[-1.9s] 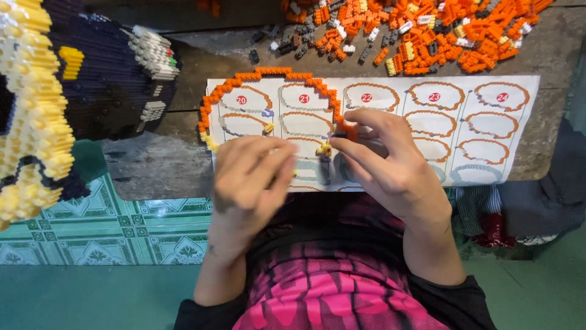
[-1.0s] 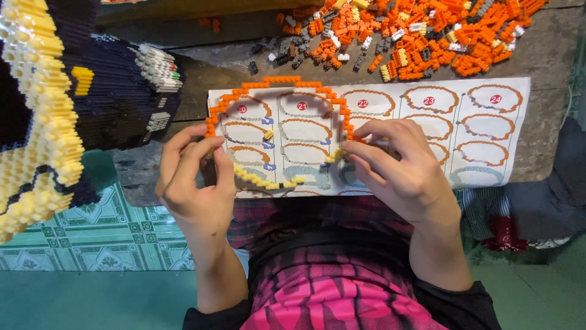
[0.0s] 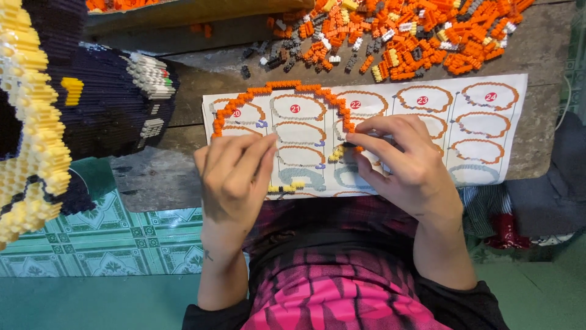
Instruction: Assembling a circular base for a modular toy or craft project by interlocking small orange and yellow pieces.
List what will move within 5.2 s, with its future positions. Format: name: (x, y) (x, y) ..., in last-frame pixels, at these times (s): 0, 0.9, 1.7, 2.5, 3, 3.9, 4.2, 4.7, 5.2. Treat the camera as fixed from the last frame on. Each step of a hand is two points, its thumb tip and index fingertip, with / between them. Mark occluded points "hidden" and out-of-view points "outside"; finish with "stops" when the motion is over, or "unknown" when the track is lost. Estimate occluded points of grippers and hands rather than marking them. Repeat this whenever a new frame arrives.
left hand: (274, 146)/(274, 139) (316, 163)/(320, 156) (315, 164)/(317, 158) (320, 164)/(319, 159) (321, 162)/(320, 159) (320, 159)/(319, 157) (317, 164)/(318, 157) stops
right hand: (357, 147)/(351, 137) (356, 151)/(346, 149) (345, 158)/(339, 151) (343, 161)/(339, 149) (335, 160)/(337, 154) (339, 160)/(337, 157) (338, 158)/(337, 155) (333, 159)/(332, 157) (333, 159)/(332, 155)

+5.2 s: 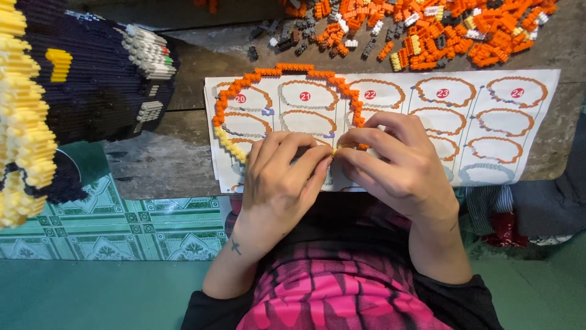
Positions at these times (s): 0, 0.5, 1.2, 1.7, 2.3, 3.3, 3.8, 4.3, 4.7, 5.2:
right hand: (343, 153)/(342, 148) (342, 154)/(341, 150) (343, 151)/(344, 151) (346, 165)/(344, 156) (370, 161)/(365, 157) (361, 157)/(353, 147) (359, 157)/(349, 149) (359, 157)/(348, 149) (359, 156)/(348, 149) (354, 160)/(346, 155)

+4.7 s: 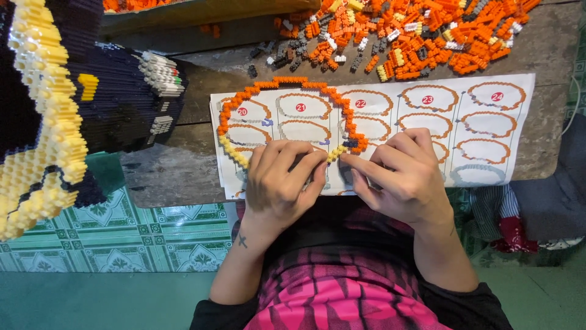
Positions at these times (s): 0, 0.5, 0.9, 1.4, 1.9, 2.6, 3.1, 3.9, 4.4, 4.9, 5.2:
right hand: (353, 160)/(342, 154) (348, 163)/(340, 159) (347, 163)/(338, 158) (347, 163)/(341, 162) (348, 162)/(337, 159) (347, 163)/(337, 159) (347, 163)/(337, 159) (343, 166)/(333, 161) (342, 165)/(331, 160) stops

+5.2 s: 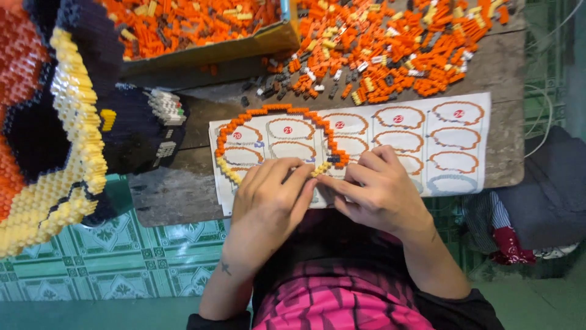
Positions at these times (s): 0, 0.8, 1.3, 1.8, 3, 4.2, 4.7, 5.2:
small yellow brick: hidden hidden (363, 15) hidden (306, 175) stops
left hand: (312, 180)/(312, 168) (377, 70)/(360, 71) (364, 50)/(364, 67) (346, 84)/(342, 81) (303, 177)/(300, 171) (302, 178)/(301, 176) stops
right hand: (330, 182)/(314, 174) (331, 183)/(326, 178) (335, 180)/(334, 182) (333, 179)/(334, 177) (331, 168)/(331, 164) (317, 170)/(312, 168) stops

